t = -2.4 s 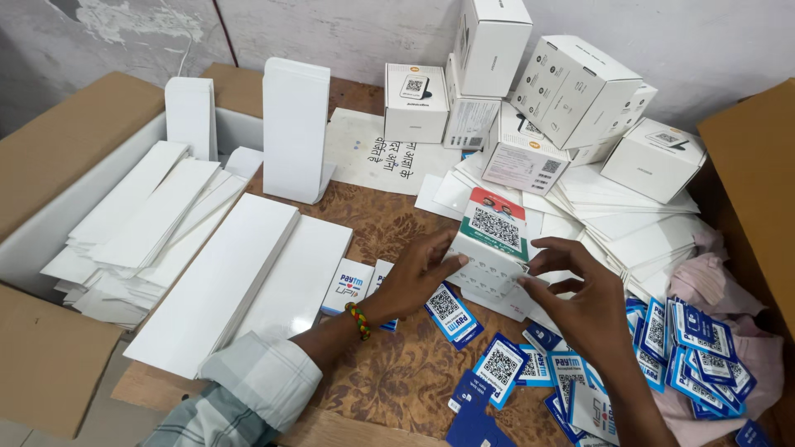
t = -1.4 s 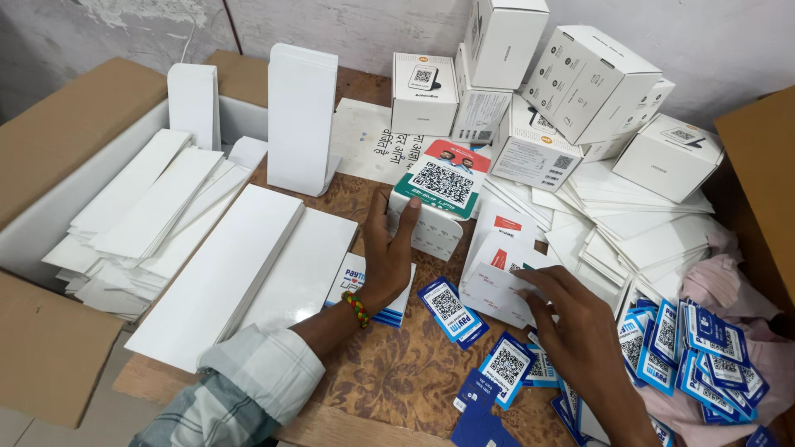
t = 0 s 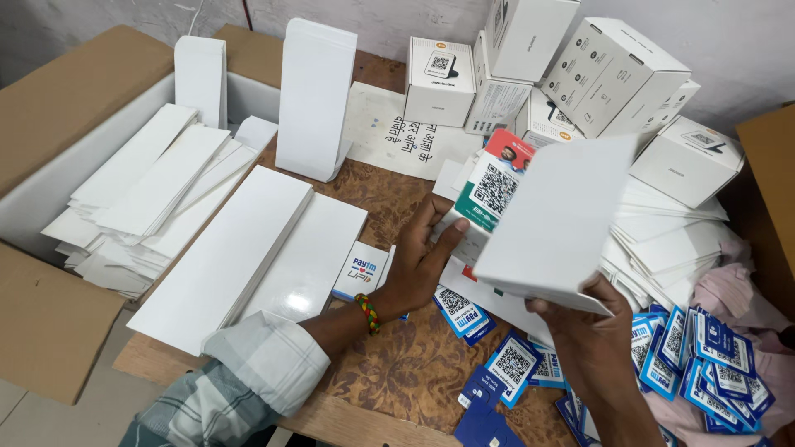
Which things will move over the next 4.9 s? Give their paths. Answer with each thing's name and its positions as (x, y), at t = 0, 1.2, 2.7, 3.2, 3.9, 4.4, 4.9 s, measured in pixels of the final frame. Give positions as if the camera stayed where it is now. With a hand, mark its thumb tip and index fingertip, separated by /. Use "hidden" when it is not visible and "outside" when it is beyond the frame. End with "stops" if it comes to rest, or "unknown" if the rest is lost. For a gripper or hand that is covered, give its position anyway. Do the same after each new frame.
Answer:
red and green QR code stand: (489, 196) (538, 217) (404, 34) (335, 49) (345, 54) (344, 57) (347, 63)
white L-shaped QR stand: (554, 223) (519, 235) (377, 54) (330, 80) hidden hidden hidden
stack of white L-shaped stands: (314, 102) (314, 102) (308, 85) (317, 90) (322, 90) (320, 93) (324, 97)
left hand: (464, 226)/(462, 225) (488, 253)/(489, 244) (342, 133)/(263, 74) (351, 127)/(279, 86) (353, 136)/(275, 76) (347, 133)/(277, 79) (348, 136)/(276, 66)
right hand: (542, 302)/(559, 281) (548, 278)/(529, 277) (390, 113)/(389, 113) (345, 145)/(342, 156) (331, 172)/(336, 156) (334, 164)/(326, 149) (333, 174)/(337, 165)

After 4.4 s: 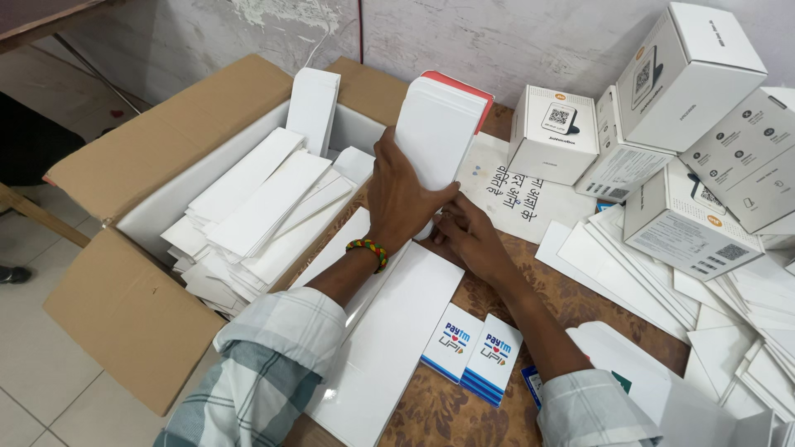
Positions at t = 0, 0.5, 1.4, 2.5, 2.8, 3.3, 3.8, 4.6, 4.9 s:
red and green QR code stand: (470, 112) (472, 118) (465, 128) (482, 119) (483, 121) (480, 101) stops
stack of white L-shaped stands: (434, 143) (437, 148) (435, 154) (446, 150) (447, 151) (448, 145) (438, 169) stops
white L-shaped QR stand: (634, 372) (634, 372) (634, 372) (634, 372) (634, 372) (634, 372) (634, 372) (622, 364) (624, 358)
left hand: (456, 188)/(394, 127) (458, 193)/(398, 116) (456, 188)/(457, 99) (463, 195)/(401, 114) (465, 196)/(401, 117) (467, 190)/(403, 112) (583, 348)/(589, 249) (572, 402)/(567, 299) (569, 397)/(560, 297)
right hand: (436, 218)/(429, 200) (432, 226)/(436, 216) (426, 228)/(431, 215) (443, 223)/(442, 216) (440, 224)/(442, 219) (505, 232)/(503, 207) (703, 408)/(722, 340) (657, 394)/(689, 350) (652, 411)/(650, 373)

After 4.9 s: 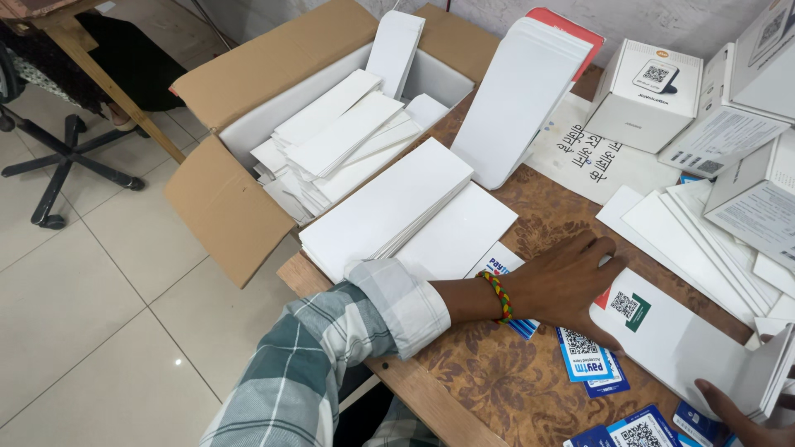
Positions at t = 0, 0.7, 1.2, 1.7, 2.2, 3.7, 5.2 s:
red and green QR code stand: (574, 35) (574, 35) (574, 35) (574, 35) (574, 35) (557, 53) (553, 30)
white L-shaped QR stand: (677, 338) (672, 330) (674, 280) (677, 301) (694, 307) (541, 89) hidden
white L-shaped QR stand: hidden hidden (667, 347) (667, 347) (667, 347) (667, 347) (645, 324)
left hand: (611, 353)/(619, 258) (613, 349)/(617, 251) (627, 290)/(634, 208) (611, 227)/(627, 217) (627, 216)/(649, 217) (530, 148)/(478, 95) (572, 323)/(623, 240)
right hand: (695, 403)/(702, 366) (690, 380)/(727, 351) (696, 390)/(741, 359) (724, 395)/(759, 380) (733, 385)/(765, 377) (512, 179)/(507, 161) (691, 402)/(787, 325)

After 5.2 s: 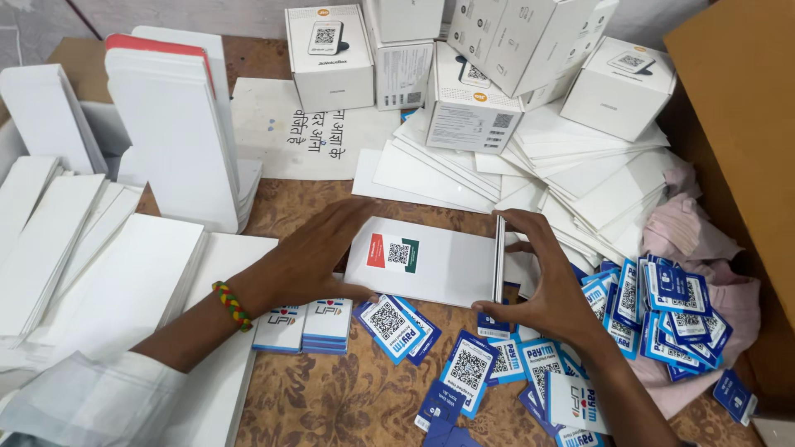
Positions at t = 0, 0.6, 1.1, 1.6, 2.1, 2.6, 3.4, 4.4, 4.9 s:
red and green QR code stand: (159, 47) (159, 47) (159, 47) (159, 47) (178, 55) (179, 53) (158, 50) stops
stack of white L-shaped stands: (178, 139) (178, 139) (178, 139) (178, 139) (191, 128) (182, 129) (164, 143) stops
white L-shaped QR stand: (429, 263) (422, 248) (391, 239) (338, 98) (227, 98) hidden hidden hidden hidden
white L-shaped QR stand: hidden (311, 286) (311, 286) (311, 286) (311, 286) (311, 286) (379, 278) (309, 218) (278, 210)
left hand: (374, 303)/(372, 206) (373, 277)/(358, 203) (362, 270)/(309, 189) (248, 132)/(96, 97) (253, 148)/(122, 119) (250, 155)/(137, 130) (259, 156)/(129, 106) (357, 298)/(319, 161) (341, 223)/(307, 143)
right hand: (476, 311)/(497, 212) (487, 293)/(516, 211) (427, 296)/(430, 262) (329, 163)/(331, 163) (265, 168)/(258, 189) (312, 218)/(298, 179) (449, 297)/(428, 212) (434, 263)/(444, 160) (384, 265)/(390, 255)

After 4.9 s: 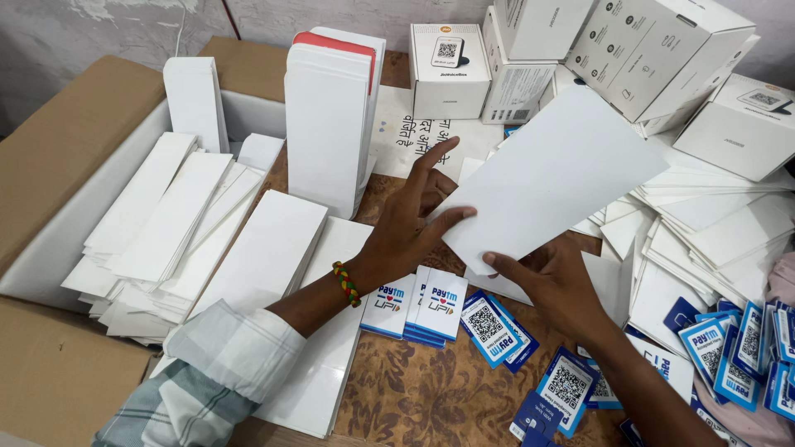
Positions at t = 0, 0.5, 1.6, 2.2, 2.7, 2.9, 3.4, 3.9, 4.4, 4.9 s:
stack of white L-shaped stands: (327, 130) (327, 130) (331, 113) (331, 113) (331, 124) stops
white L-shaped QR stand: (547, 180) (498, 69) (337, 72) hidden hidden hidden hidden hidden hidden hidden
white L-shaped QR stand: (590, 286) (590, 286) (590, 286) (537, 269) (534, 266) (537, 266) (541, 261) (539, 251) (542, 253) (529, 290)
left hand: (469, 217)/(449, 140) (354, 116)/(278, 86) (373, 140)/(302, 113) (375, 139)/(291, 97) (381, 131)/(295, 79) (407, 149)/(354, 91) (424, 181)/(412, 127) (428, 196)/(424, 139) (430, 201)/(431, 153) (451, 224)/(455, 172)
right hand: (491, 265)/(492, 258) (478, 142)/(485, 113) (371, 187)/(362, 156) (535, 309)/(516, 227) (537, 309)/(521, 227) (536, 313)/(520, 229) (537, 305)/(531, 226) (540, 292)/(535, 215) (542, 297)/(544, 220) (537, 289)/(553, 226)

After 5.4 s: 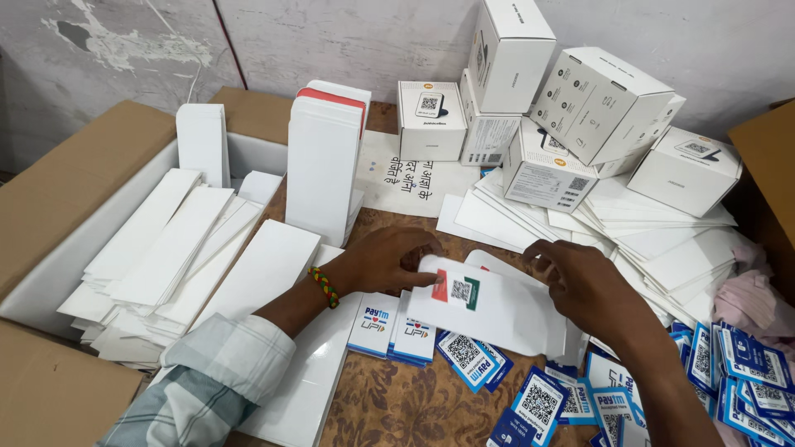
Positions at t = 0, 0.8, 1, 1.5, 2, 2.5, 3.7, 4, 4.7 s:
stack of white L-shaped stands: (323, 171) (323, 171) (323, 171) (326, 157) (326, 163) (324, 165) (322, 142) (323, 137) (327, 151)
white L-shaped QR stand: (491, 305) (458, 191) (449, 124) (348, 130) hidden hidden hidden hidden hidden
white L-shaped QR stand: (509, 271) (509, 271) (509, 271) (509, 271) (509, 271) (509, 271) (445, 208) (426, 167) (328, 130)
left hand: (437, 280)/(436, 254) (382, 176)/(381, 172) (340, 143)/(289, 117) (359, 162)/(290, 133) (362, 181)/(291, 142) (361, 181)/(292, 144) (364, 173)/(291, 140) (366, 173)/(292, 136) (363, 174)/(281, 132)
right hand: (560, 285)/(530, 256) (490, 227)/(490, 214) (467, 176)/(465, 177) (363, 194)/(351, 183) (422, 255)/(418, 206) (567, 371)/(563, 309) (437, 229)/(467, 222) (458, 193)/(467, 189) (372, 163)/(342, 160)

